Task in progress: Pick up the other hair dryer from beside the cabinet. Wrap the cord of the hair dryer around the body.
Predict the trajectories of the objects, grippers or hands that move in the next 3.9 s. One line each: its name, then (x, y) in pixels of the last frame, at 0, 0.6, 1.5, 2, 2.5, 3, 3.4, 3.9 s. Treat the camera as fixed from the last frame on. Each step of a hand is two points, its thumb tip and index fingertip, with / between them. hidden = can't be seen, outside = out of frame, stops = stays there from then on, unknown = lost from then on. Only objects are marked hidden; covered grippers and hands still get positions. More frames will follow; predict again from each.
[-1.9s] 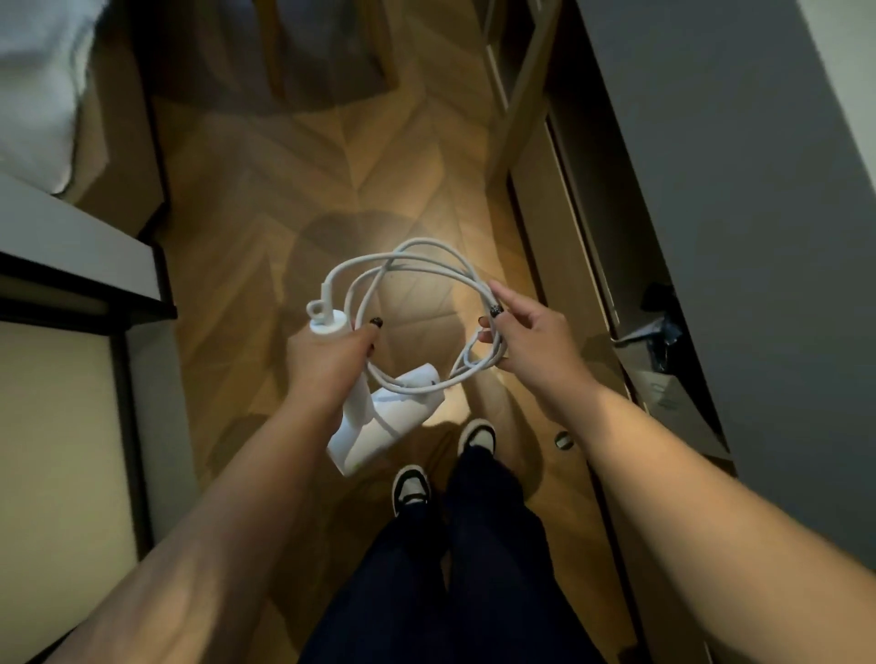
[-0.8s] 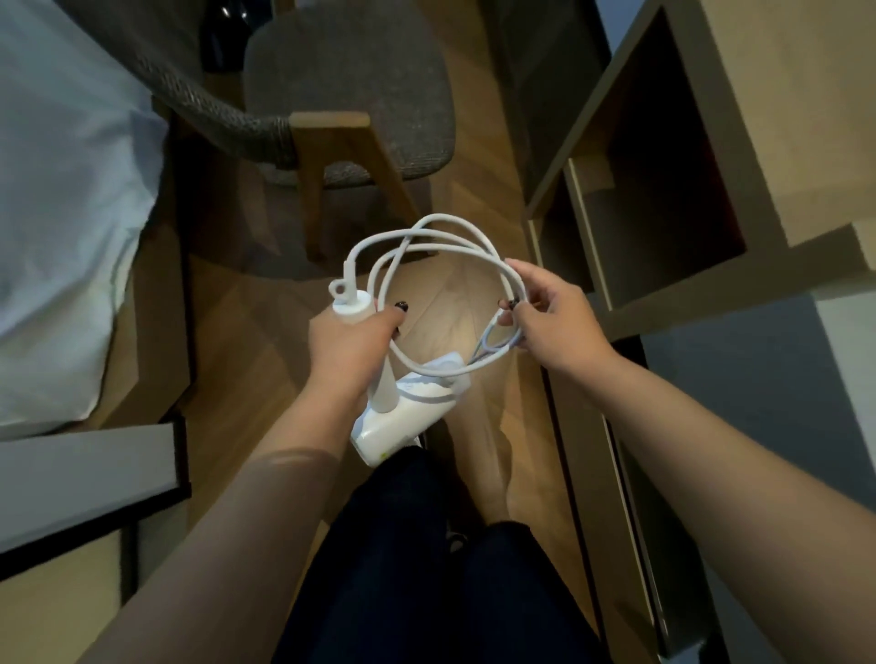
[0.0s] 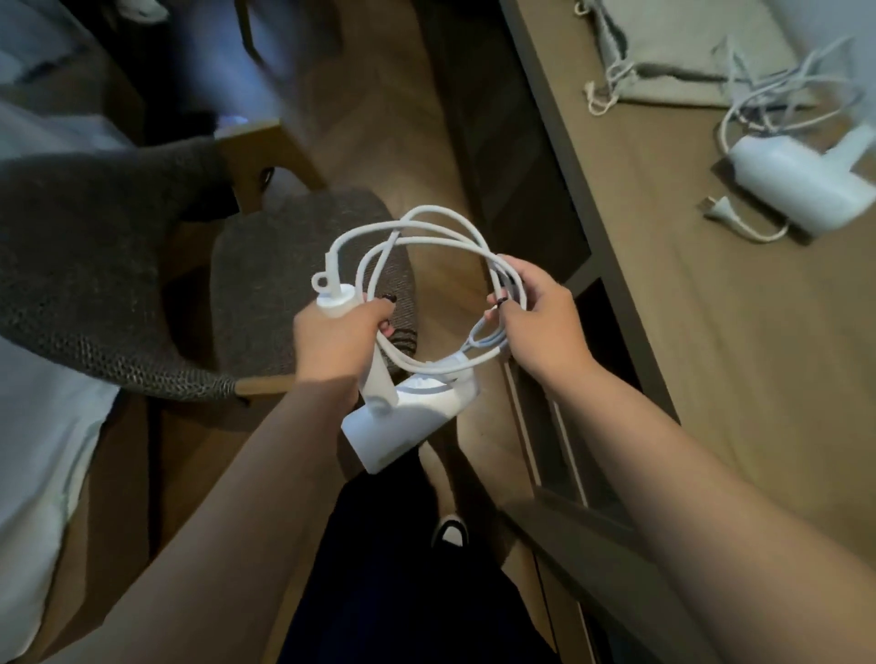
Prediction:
white folding hair dryer with cord: (402, 407) (508, 132) (712, 78) (690, 106) (693, 148) (687, 161) (687, 151) (682, 154)
left hand: (387, 311)/(380, 308) outside/(611, 8) outside/(844, 6) (809, 53)/(786, 60) (811, 73)/(792, 86) (799, 78)/(791, 95) (772, 88)/(779, 90) (745, 99)/(748, 109)
right hand: (502, 293)/(494, 254) (733, 77)/(724, 55) outside (822, 107)/outside (868, 142)/outside (856, 163)/outside (805, 165)/outside (787, 175)/(866, 168)

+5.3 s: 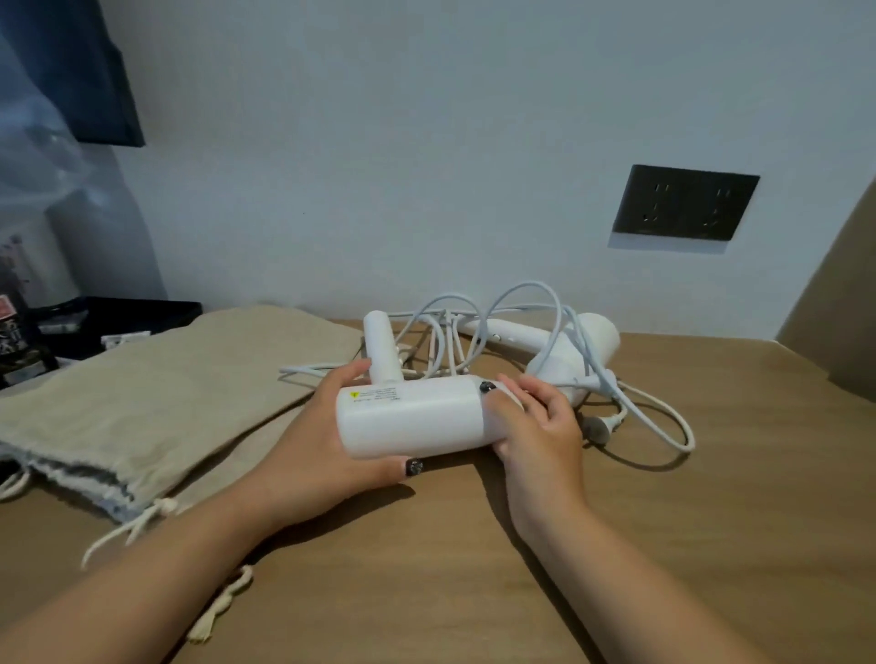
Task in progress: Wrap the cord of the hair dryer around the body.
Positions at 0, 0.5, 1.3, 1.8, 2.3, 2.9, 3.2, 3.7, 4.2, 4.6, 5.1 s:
white folding hair dryer with cord: (415, 413) (402, 374) (262, 318) (337, 355) (358, 307) (326, 295) (304, 306) (302, 315) (299, 312) (288, 291) (293, 309)
left hand: (408, 473)/(379, 361) (410, 451)/(381, 337) (243, 313)/(274, 312) (292, 317)/(339, 335) (326, 387)/(312, 312) (326, 374)/(321, 324) (299, 347)/(309, 337) (281, 355)/(303, 343) (279, 345)/(301, 340) (263, 333)/(288, 322) (280, 338)/(300, 338)
right hand: (482, 394)/(511, 371) (487, 329)/(506, 305) (414, 383)/(419, 310) (441, 382)/(445, 332) (446, 381)/(482, 260) (428, 379)/(440, 334) (443, 354)/(453, 340) (402, 385)/(413, 391) (409, 373)/(413, 391) (393, 349)/(420, 387) (405, 364)/(421, 400)

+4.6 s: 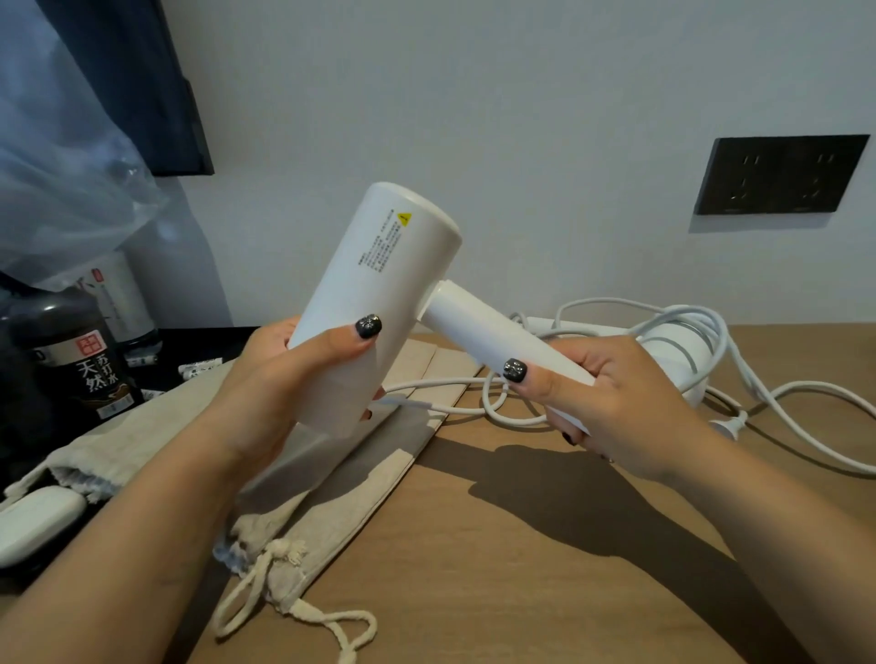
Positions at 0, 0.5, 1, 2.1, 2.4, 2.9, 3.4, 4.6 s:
white folding hair dryer with cord: (381, 301) (386, 320) (392, 320) (396, 341) (397, 339) (409, 334) (427, 343) (469, 312)
left hand: (366, 347)/(374, 336) (380, 352)/(386, 353) (401, 348)/(400, 355) (417, 366)/(422, 358) (423, 369)/(421, 360) (434, 354)/(426, 334) (422, 327)/(431, 329) (368, 328)/(430, 349)
right hand: (502, 356)/(523, 397) (521, 371)/(526, 412) (499, 362)/(502, 400) (518, 357)/(516, 378) (513, 355)/(514, 364) (502, 352)/(493, 353) (512, 330)/(501, 355) (581, 292)/(562, 339)

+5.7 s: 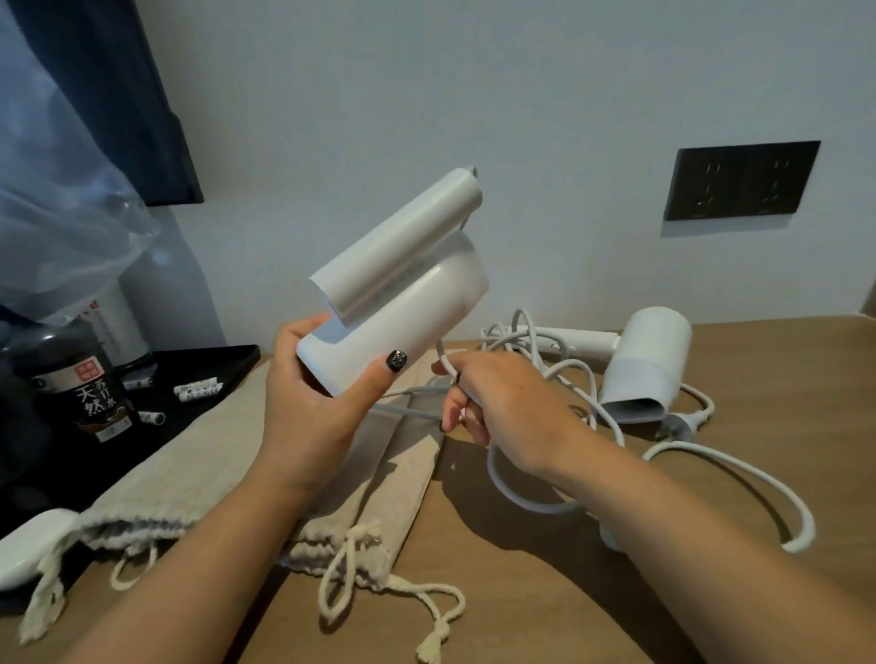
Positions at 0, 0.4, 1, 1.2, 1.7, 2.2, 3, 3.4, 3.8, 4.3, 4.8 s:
white folding hair dryer with cord: (397, 301) (385, 304) (360, 296) (355, 299) (320, 296) (310, 304) (341, 300) (355, 312) (396, 327) (427, 337) (411, 368)
left hand: (396, 366)/(338, 320) (365, 350)/(373, 335) (317, 340)/(351, 319) (310, 338)/(348, 323) (268, 341)/(316, 317) (262, 340)/(290, 329) (299, 333)/(315, 320) (361, 371)/(294, 320) (385, 386)/(325, 313) (403, 398)/(358, 306) (385, 437)/(407, 365)
right hand: (458, 364)/(444, 397) (425, 397)/(416, 404) (426, 401)/(441, 398) (472, 402)/(485, 378) (605, 200)/(567, 203) (720, 305)/(694, 293) (383, 442)/(392, 442) (424, 397)/(423, 417) (468, 351)/(419, 400) (446, 355)/(445, 362) (425, 407)/(433, 387)

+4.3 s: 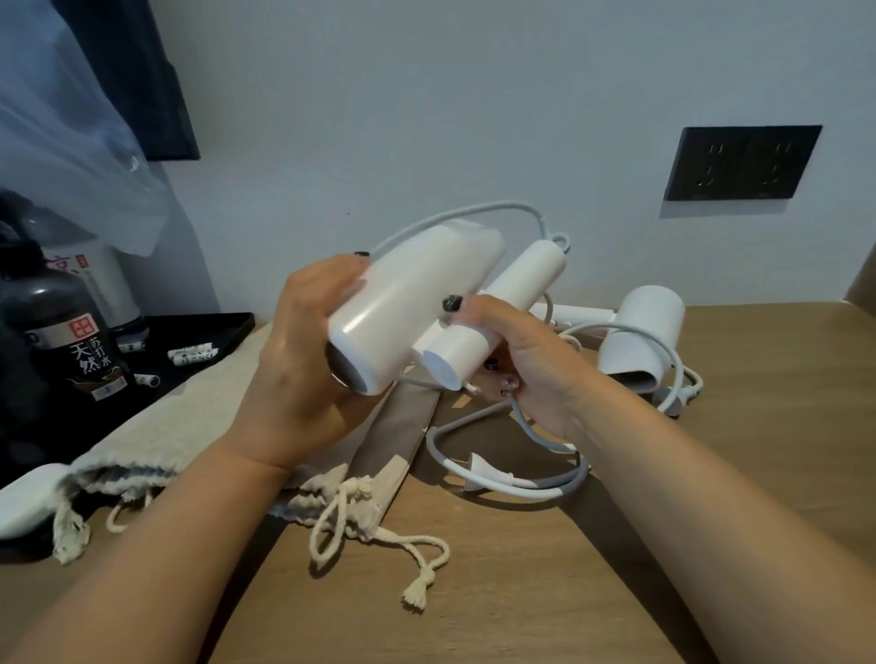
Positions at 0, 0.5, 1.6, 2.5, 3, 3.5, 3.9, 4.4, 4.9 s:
white folding hair dryer with cord: (431, 301) (414, 332) (411, 298) (437, 303) (403, 335) (385, 309) (385, 302) (412, 285) (443, 304)
left hand: (405, 362)/(364, 266) (389, 396)/(408, 331) (385, 380)/(361, 279) (427, 354)/(320, 240) (392, 314)/(389, 308) (384, 294)/(332, 282) (398, 316)/(320, 262) (435, 335)/(350, 251) (439, 356)/(365, 237)
right hand: (451, 318)/(447, 328) (428, 370)/(434, 352) (376, 325)/(421, 392) (449, 294)/(438, 318) (417, 310)/(415, 349) (431, 289)/(448, 379) (421, 288)/(404, 362) (441, 251)/(395, 320) (481, 254)/(447, 298)

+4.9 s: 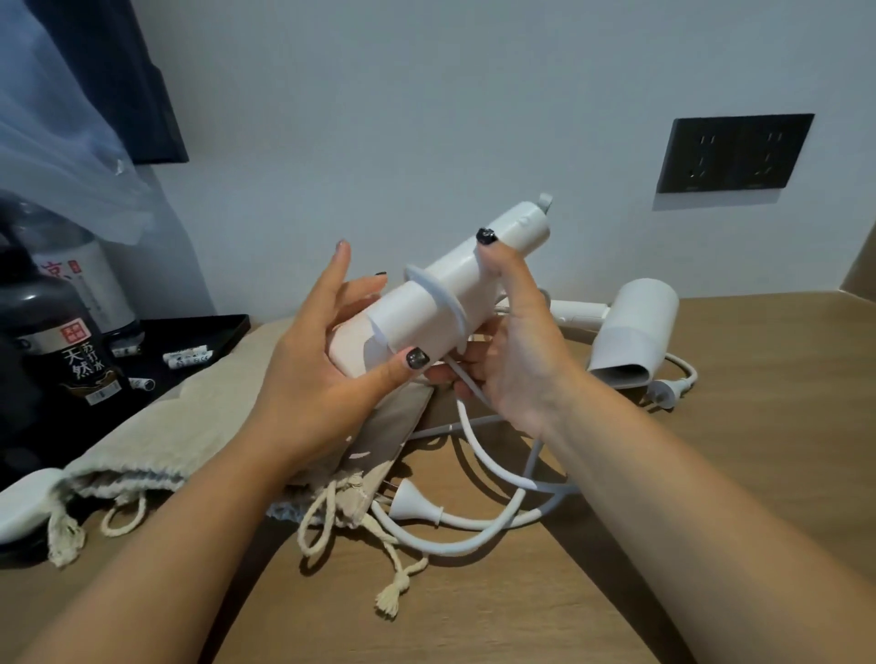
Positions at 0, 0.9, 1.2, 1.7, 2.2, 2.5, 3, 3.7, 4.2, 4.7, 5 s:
white folding hair dryer with cord: (431, 301) (420, 295) (393, 281) (387, 281) (390, 278) (402, 276) (440, 285) (439, 280) (396, 239) (397, 273) (411, 289)
left hand: (427, 354)/(352, 236) (396, 343)/(406, 306) (395, 326)/(352, 270) (382, 333)/(322, 238) (389, 342)/(323, 261) (391, 345)/(327, 257) (430, 372)/(377, 259) (380, 352)/(417, 338) (365, 302)/(353, 273) (400, 337)/(331, 280) (415, 365)/(358, 279)
right hand: (468, 251)/(437, 296) (474, 241)/(424, 318) (445, 258)/(430, 342) (431, 309)/(426, 351) (422, 296)/(408, 345) (398, 286)/(402, 311) (429, 287)/(444, 297) (449, 309)/(438, 287) (430, 284)/(428, 320) (465, 253)/(413, 348) (474, 244)/(412, 350)

